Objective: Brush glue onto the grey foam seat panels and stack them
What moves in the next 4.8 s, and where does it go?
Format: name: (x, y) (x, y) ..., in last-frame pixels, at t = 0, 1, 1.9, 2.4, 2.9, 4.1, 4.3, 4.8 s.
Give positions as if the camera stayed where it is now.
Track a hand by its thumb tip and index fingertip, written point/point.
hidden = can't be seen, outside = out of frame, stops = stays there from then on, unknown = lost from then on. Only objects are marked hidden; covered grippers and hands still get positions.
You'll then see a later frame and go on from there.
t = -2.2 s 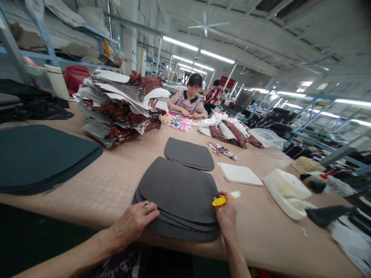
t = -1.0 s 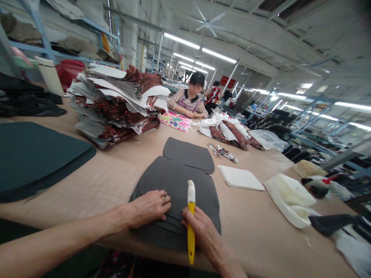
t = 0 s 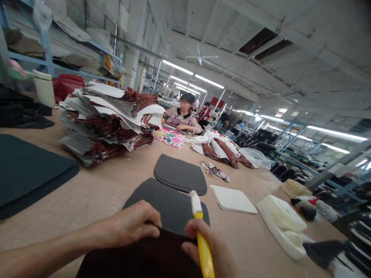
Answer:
yellow-handled glue brush: (201, 232) (188, 228) (183, 209) (181, 208) (193, 208) (182, 197) (185, 200) (194, 226)
brown leather panel with grey foam backing: (148, 255) (147, 248) (158, 242) (148, 238) (148, 227) (158, 230) (158, 229) (154, 231)
left hand: (155, 233)/(154, 243) (152, 219)/(160, 219) (160, 237)/(172, 217) (119, 222)/(119, 203) (138, 195)/(136, 201) (158, 231)/(165, 212) (163, 215)/(167, 199) (147, 210)/(148, 192)
right hand: (188, 248)/(185, 236) (179, 230)/(173, 220) (176, 209)/(175, 209) (173, 208)/(173, 207) (180, 205)/(183, 205) (174, 197)/(175, 198) (176, 198)/(176, 196) (185, 223)/(189, 214)

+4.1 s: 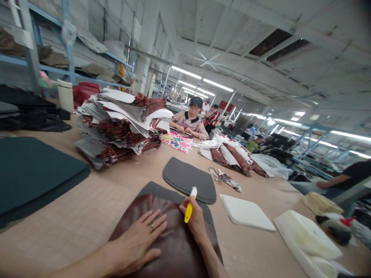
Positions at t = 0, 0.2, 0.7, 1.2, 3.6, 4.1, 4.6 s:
yellow-handled glue brush: (190, 205) (193, 209) (203, 239) (217, 225) (223, 274) (220, 274) (202, 267)
left hand: (165, 241)/(172, 221) (170, 224)/(174, 206) (153, 217)/(155, 197) (148, 198)/(151, 192) unknown
right hand: (181, 205)/(183, 205) (183, 206)/(183, 203) (193, 234)/(197, 224) (205, 225)/(208, 217) (216, 276)/(207, 255) (212, 275)/(205, 256) (194, 265)/(189, 250)

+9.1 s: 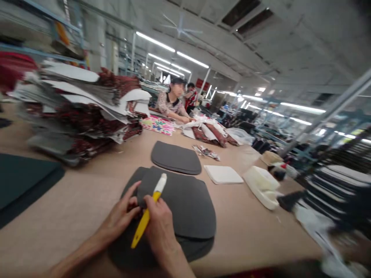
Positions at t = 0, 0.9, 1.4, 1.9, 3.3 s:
yellow-handled glue brush: (149, 210) (188, 189) (254, 184) (341, 178) (221, 179)
grey foam seat panel: (176, 205) (170, 198) (230, 186) (295, 172) (182, 161)
left hand: (137, 207)/(136, 185) (139, 194)/(151, 188) (162, 210)/(170, 192) (161, 203)/(166, 189) (154, 158)/(158, 153)
right hand: (140, 210)/(138, 204) (177, 185)/(182, 180) unknown

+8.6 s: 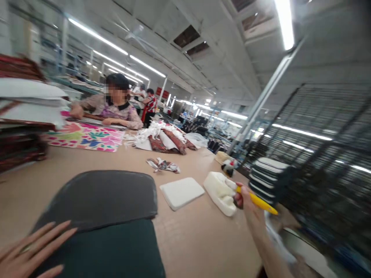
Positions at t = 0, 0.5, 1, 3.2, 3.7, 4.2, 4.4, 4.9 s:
yellow-handled glue brush: (250, 198) (253, 211) hidden (150, 168) (164, 169) (168, 193) (169, 191) (107, 195)
right hand: (241, 191)/(235, 191) (248, 204)/(247, 211) unknown

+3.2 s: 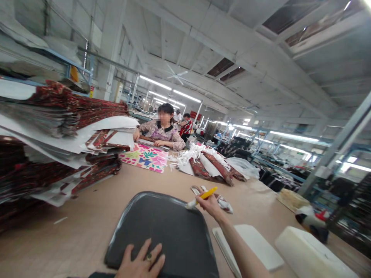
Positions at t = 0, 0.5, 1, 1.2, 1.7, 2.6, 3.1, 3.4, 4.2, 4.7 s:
yellow-handled glue brush: (202, 197) (220, 203) (236, 245) (239, 243) (173, 229) (205, 244) (243, 229) (216, 215) (209, 242) (224, 224)
grey foam seat panel: (161, 235) (161, 235) (161, 235) (161, 235) (161, 235) (161, 235) (161, 235) (161, 235) (165, 228) (167, 206)
right hand: (196, 197)/(198, 200) (213, 200)/(214, 208) (225, 236)/(228, 249) (228, 243)/(230, 252) (160, 232)/(161, 232) (196, 247)/(196, 249) (232, 230)/(229, 228) (206, 213)/(205, 214) (198, 243)/(193, 231) (213, 232)/(214, 208)

